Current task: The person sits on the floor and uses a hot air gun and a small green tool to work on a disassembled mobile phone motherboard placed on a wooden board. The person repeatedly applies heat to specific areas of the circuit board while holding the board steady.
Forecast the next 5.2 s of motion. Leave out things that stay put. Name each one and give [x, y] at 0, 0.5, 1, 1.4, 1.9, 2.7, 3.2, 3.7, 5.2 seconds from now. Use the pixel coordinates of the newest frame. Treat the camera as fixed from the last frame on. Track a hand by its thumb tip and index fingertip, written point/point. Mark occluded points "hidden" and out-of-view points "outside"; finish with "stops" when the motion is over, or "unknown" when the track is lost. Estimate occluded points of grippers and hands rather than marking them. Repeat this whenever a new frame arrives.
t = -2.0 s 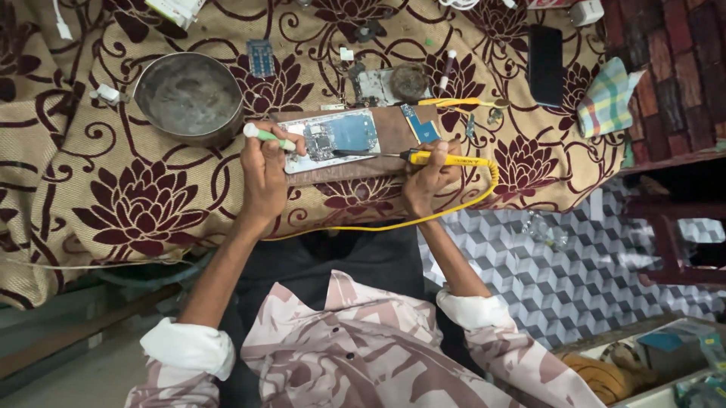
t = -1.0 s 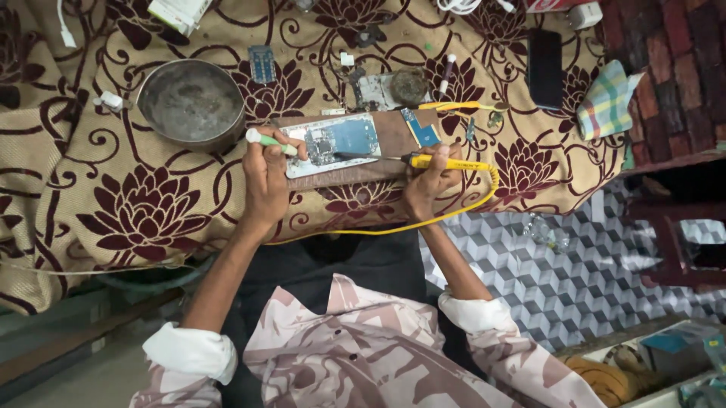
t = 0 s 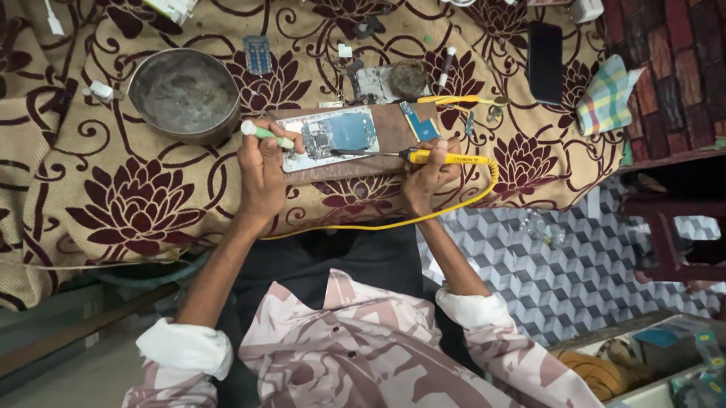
yellow soldering iron: [427, 156] [427, 156] [421, 151] [394, 130] [394, 129] [395, 142] [401, 138] [394, 144] [471, 104]
small green screwdriver with white cap: [267, 134] [267, 134] [261, 133] [266, 139] [276, 124] [290, 129] [299, 132] [276, 121] [306, 170]
left hand: [271, 138]/[281, 134] [269, 143]/[283, 137] [266, 137]/[278, 134] [269, 138]/[279, 134] [284, 132]/[285, 122] [320, 167]/[314, 118] [320, 129]/[287, 84] [282, 124]/[288, 111] [312, 165]/[318, 156]
right hand: [444, 143]/[434, 152] [441, 140]/[432, 152] [419, 132]/[420, 148] [368, 124]/[386, 132] [367, 123]/[385, 132] [368, 131]/[389, 147] [377, 128]/[395, 141] [371, 134]/[390, 146] [476, 91]/[470, 99]

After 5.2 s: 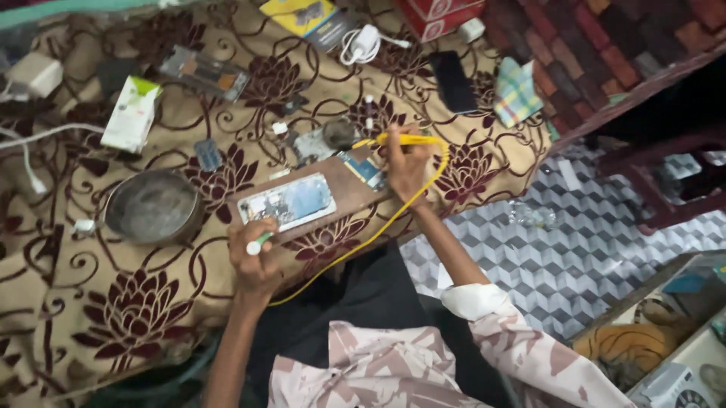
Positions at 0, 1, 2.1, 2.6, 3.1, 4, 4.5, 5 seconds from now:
yellow soldering iron: [395, 139] [387, 137] [387, 194] [387, 208] [383, 212] [352, 201] [332, 188] [384, 188]
small green screwdriver with white cap: [262, 240] [252, 231] [240, 231] [240, 235] [235, 238] [242, 234] [234, 230] [240, 231]
left hand: [265, 234]/[270, 225] [255, 230]/[263, 226] [247, 234]/[255, 226] [245, 231]/[252, 227] [241, 232]/[249, 228] [245, 229]/[254, 224] [241, 227]/[251, 221] [247, 230]/[254, 223]
right hand: [394, 128]/[393, 135] [382, 128]/[382, 138] [398, 180]/[384, 191] [397, 197]/[385, 202] [390, 202]/[386, 206] [333, 194]/[337, 199] [307, 188]/[321, 196] [380, 174]/[379, 180]

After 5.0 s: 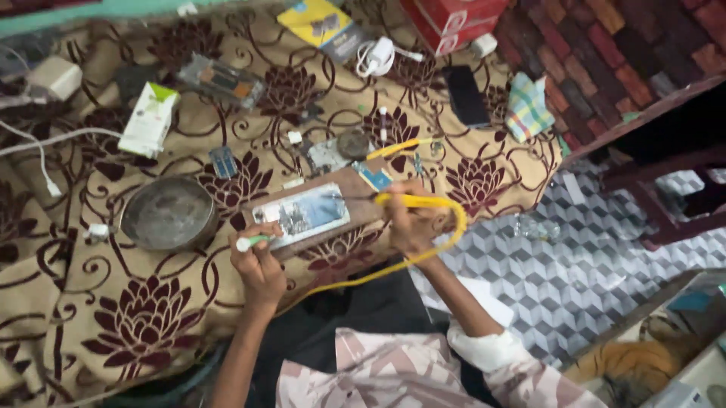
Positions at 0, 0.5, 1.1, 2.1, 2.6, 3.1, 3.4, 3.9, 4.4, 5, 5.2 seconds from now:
yellow soldering iron: [397, 201] [412, 157] [411, 145] [404, 137] [406, 140] [401, 195] [395, 212] [391, 218] stops
right hand: [394, 187]/[392, 193] [410, 146]/[408, 155] [405, 135]/[402, 144] [402, 123]/[397, 138] [404, 130]/[401, 141] [412, 182]/[394, 191] [405, 201]/[391, 207] [398, 208]/[386, 213] stops

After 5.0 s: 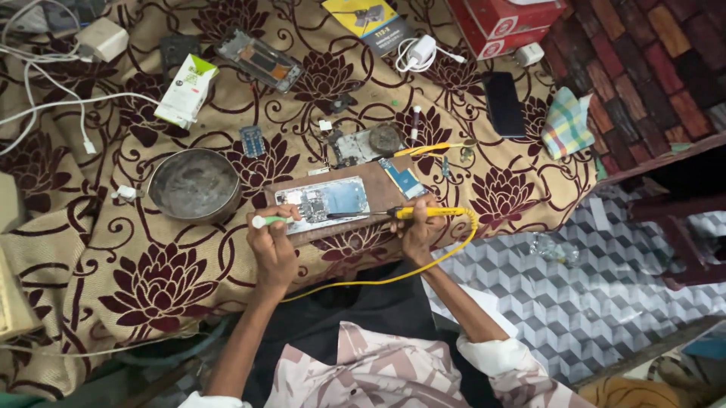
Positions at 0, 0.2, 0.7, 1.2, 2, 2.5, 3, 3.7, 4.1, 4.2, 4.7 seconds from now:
yellow soldering iron: [413, 212] [411, 214] [408, 212] [374, 196] [367, 207] [375, 202] [395, 194] [460, 195] [453, 159] stops
right hand: [421, 202]/[410, 210] [420, 205]/[408, 211] [410, 198]/[406, 206] [362, 197]/[355, 194] [348, 201]/[362, 208] [353, 196]/[369, 204] [377, 193]/[378, 191] [458, 179]/[450, 189] [450, 145]/[444, 154] stops

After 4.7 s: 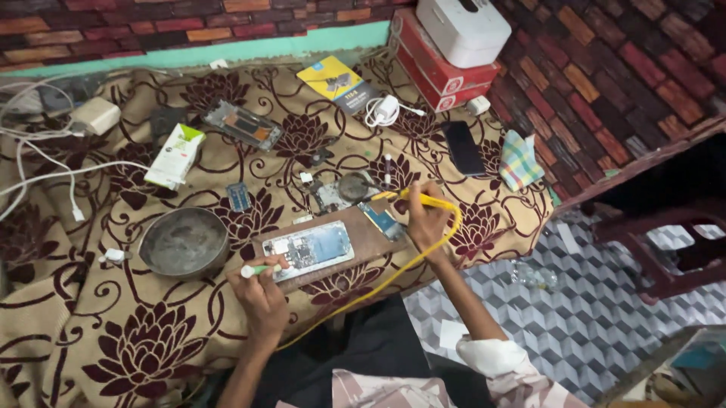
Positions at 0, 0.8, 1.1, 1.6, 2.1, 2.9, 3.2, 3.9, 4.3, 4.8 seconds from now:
yellow soldering iron: [416, 197] [403, 199] [400, 205] [398, 206] [402, 210] [392, 254] stops
small green screwdriver with white cap: [260, 269] [259, 267] [259, 270] [260, 270] [257, 271] [246, 275] stops
left hand: [270, 265]/[279, 265] [268, 269]/[274, 267] [269, 267]/[275, 268] [269, 267]/[276, 266] [268, 268]/[274, 267] [257, 267]/[258, 265] stops
right hand: [413, 186]/[409, 199] [393, 188]/[392, 199] [391, 192]/[391, 205] [390, 194]/[390, 205] [398, 199]/[395, 206] [394, 247]/[388, 251] [394, 250]/[387, 253] [396, 247]/[390, 251] [393, 246]/[388, 251] [388, 244]/[386, 250]

